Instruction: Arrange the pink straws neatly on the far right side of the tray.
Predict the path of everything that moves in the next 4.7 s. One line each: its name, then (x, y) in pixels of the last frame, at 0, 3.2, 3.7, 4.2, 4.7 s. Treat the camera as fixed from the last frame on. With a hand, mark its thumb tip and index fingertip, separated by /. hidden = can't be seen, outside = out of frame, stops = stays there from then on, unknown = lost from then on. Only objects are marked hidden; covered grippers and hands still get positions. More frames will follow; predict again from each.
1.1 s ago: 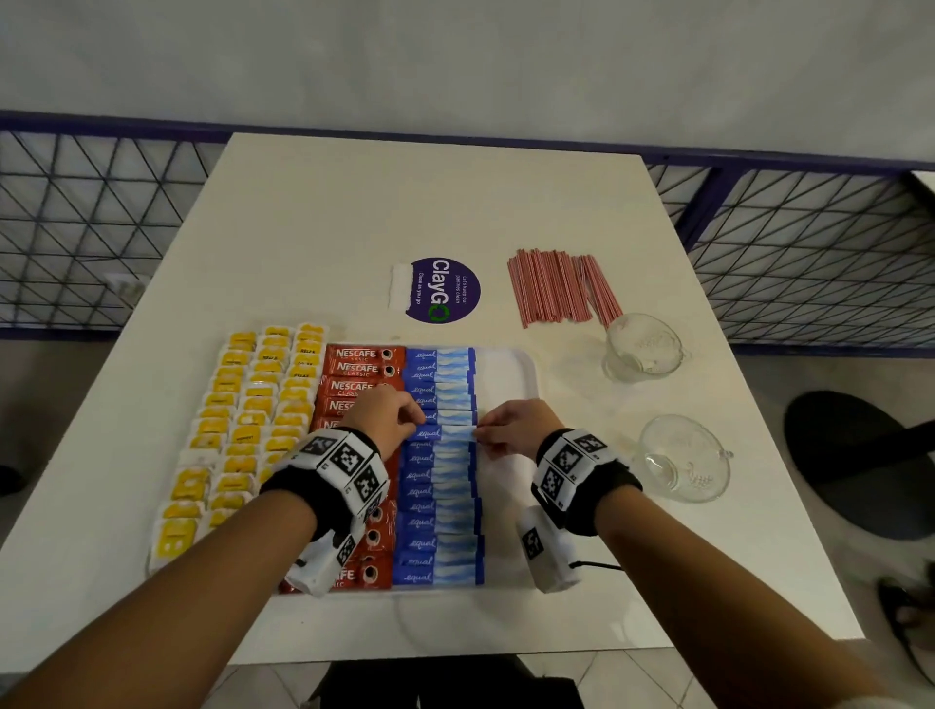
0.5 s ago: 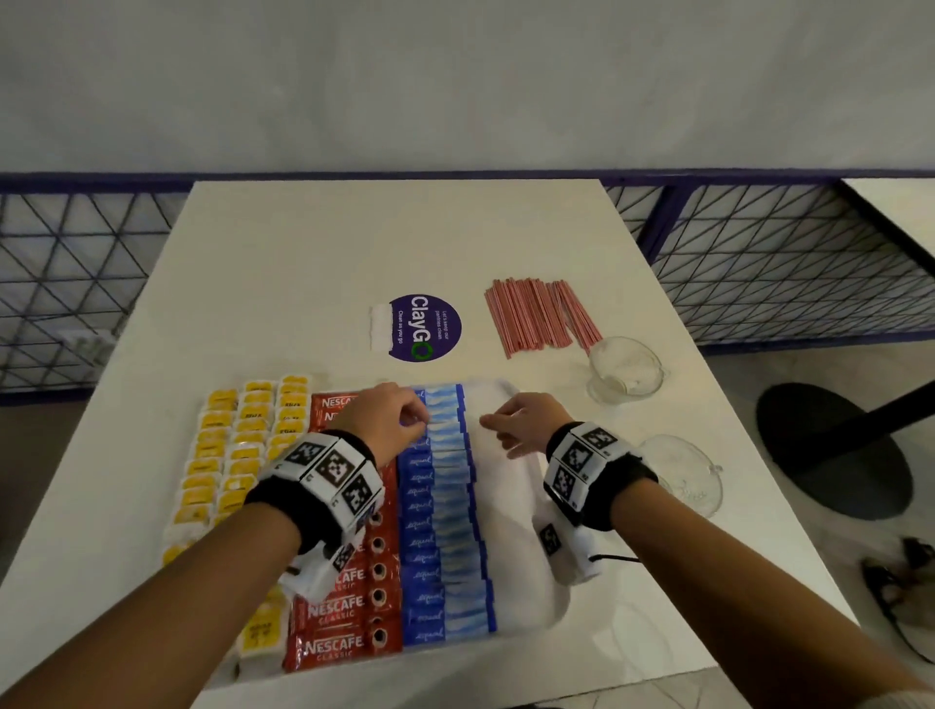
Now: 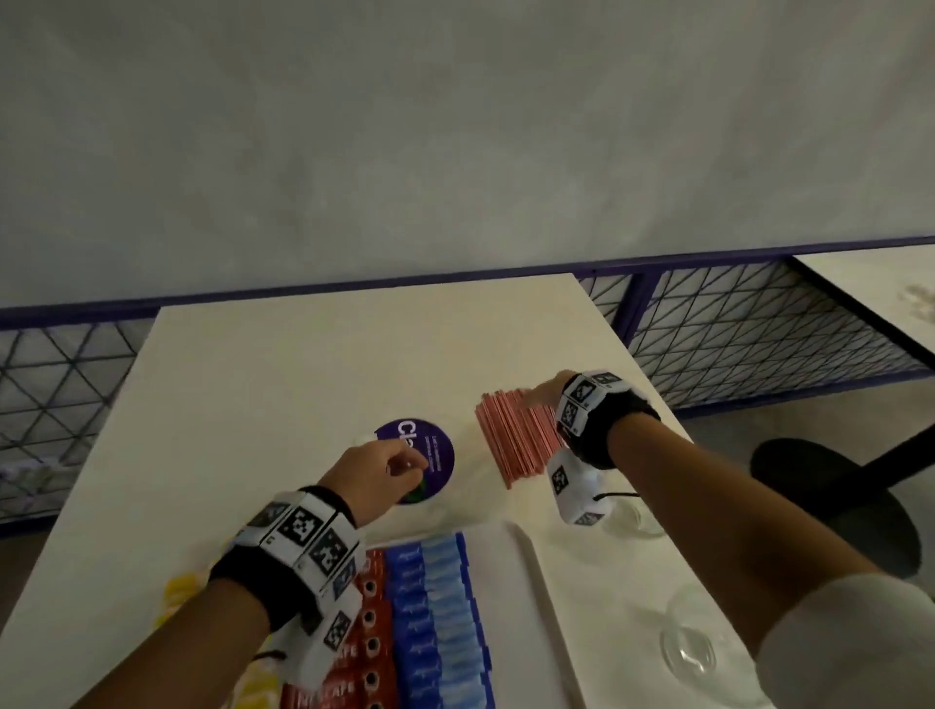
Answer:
bunch of pink straws: (544, 424) (387, 437) (452, 503) (535, 634) (528, 648)
left hand: (420, 466)/(427, 465) (421, 422)/(403, 440) (463, 437)/(460, 465) (537, 602)/(507, 586) (531, 635)/(494, 616)
right hand: (532, 408)/(543, 401) (401, 461)/(399, 445) (445, 538)/(462, 554) (522, 666)/(549, 699) (515, 707)/(530, 671)

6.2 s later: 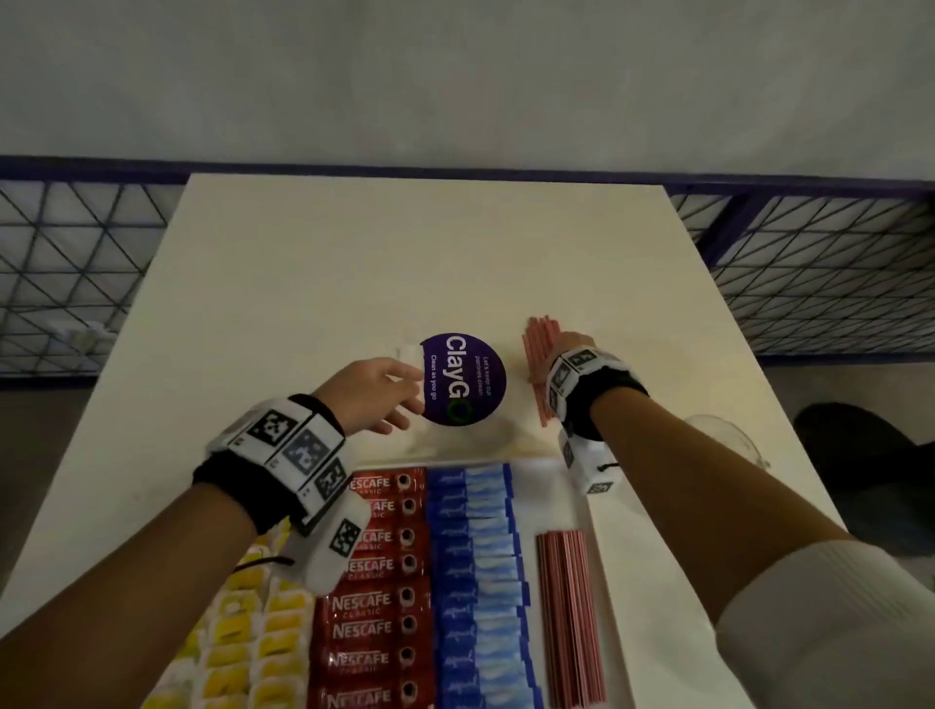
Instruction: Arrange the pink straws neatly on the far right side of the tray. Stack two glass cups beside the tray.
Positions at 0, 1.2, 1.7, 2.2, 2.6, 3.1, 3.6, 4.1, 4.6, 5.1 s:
bunch of pink straws: (542, 358) (402, 323) (425, 362) (410, 352) (489, 422) (545, 551) (536, 563) (529, 569) (490, 336) (490, 336)
left hand: (417, 381)/(425, 375) (434, 303)/(439, 311) (467, 359)/(462, 353) (442, 323)/(426, 363) (497, 347)/(493, 391) (570, 566)/(553, 559) (561, 594)/(536, 565) (542, 573)/(536, 553) (279, 619)/(281, 622) outside
right hand: (543, 376)/(546, 325) (387, 362)/(392, 361) unknown

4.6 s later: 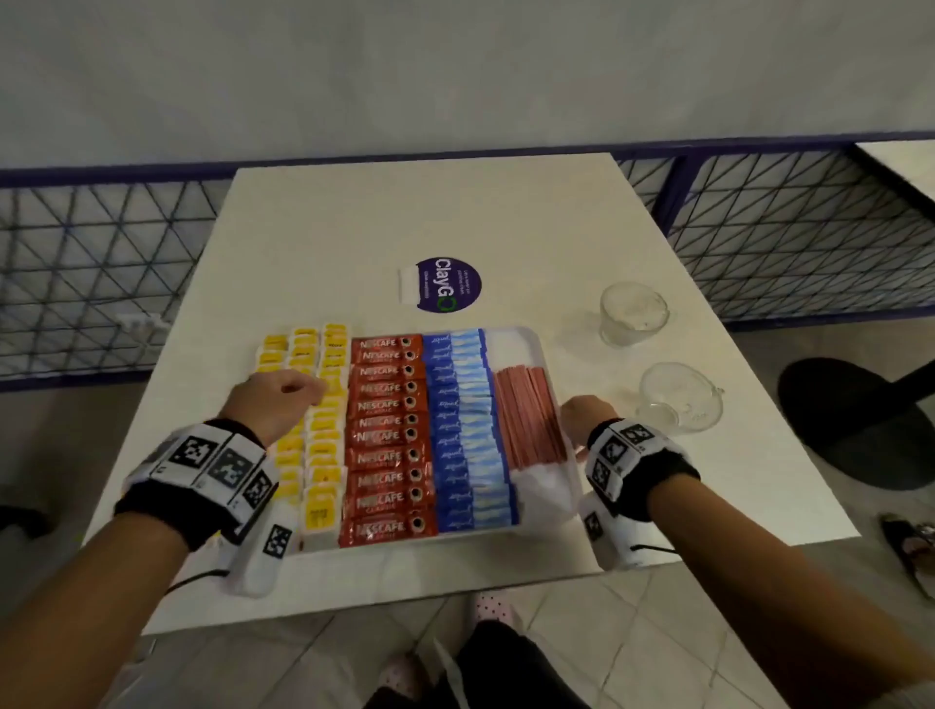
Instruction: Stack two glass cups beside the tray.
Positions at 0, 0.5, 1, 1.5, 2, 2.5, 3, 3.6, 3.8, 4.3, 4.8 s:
white tray of packets: (402, 431) (405, 433) (400, 381) (392, 305) (387, 266) (385, 264) stops
clear glass cup: (633, 313) (633, 313) (633, 313) (633, 313) (633, 313) (633, 313) (633, 313) (610, 301) (581, 278) (561, 255) (563, 252)
clear glass cup: (678, 398) (678, 398) (678, 398) (678, 398) (678, 398) (678, 398) (678, 398) (678, 398) (678, 398) (678, 398) (621, 355)
left hand: (324, 380)/(325, 393) (220, 462)/(225, 493) (227, 384)/(251, 416) (251, 302)/(267, 321) (260, 277)/(274, 278) (269, 288)/(263, 287) (409, 295)/(409, 279) (570, 332)/(559, 314) (570, 331)/(563, 302) (672, 445)/(638, 358) (643, 387)/(610, 316)
right hand: (563, 419)/(563, 423) (568, 429)/(568, 432) (557, 383)/(548, 383) (528, 306)/(522, 309) (513, 276)/(511, 281) (504, 263)/(511, 269) (601, 283)/(619, 254) (632, 331)/(612, 275) (598, 305)/(585, 255) (563, 283)/(565, 221) (561, 281)/(562, 227)

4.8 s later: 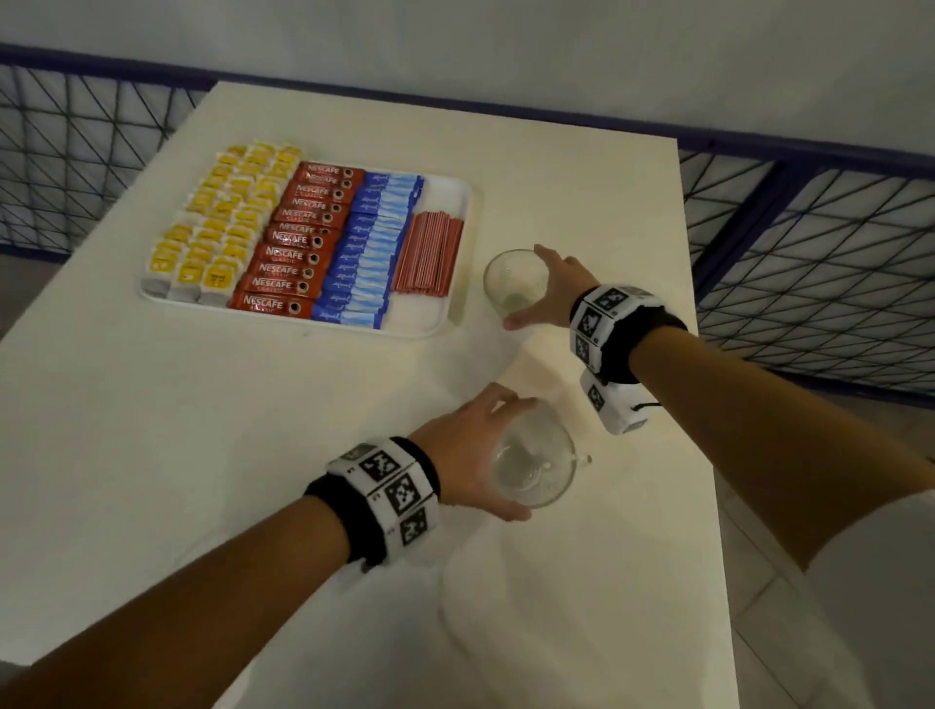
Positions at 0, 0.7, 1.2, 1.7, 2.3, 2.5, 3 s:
clear glass cup: (517, 284) (508, 201) stops
clear glass cup: (527, 455) (488, 309) (494, 275) stops
left hand: (530, 515)/(538, 394) (483, 345)/(483, 261) (484, 305)/(465, 241) (479, 287)/(466, 244) (484, 175)/(477, 192) (485, 176)/(480, 192) (462, 236)/(465, 256)
right hand: (504, 321)/(539, 243) (498, 239)/(542, 181) (532, 286)/(530, 282) (534, 280)/(532, 282) (541, 197)/(552, 207) (539, 196)/(553, 203) (540, 269)/(540, 276)

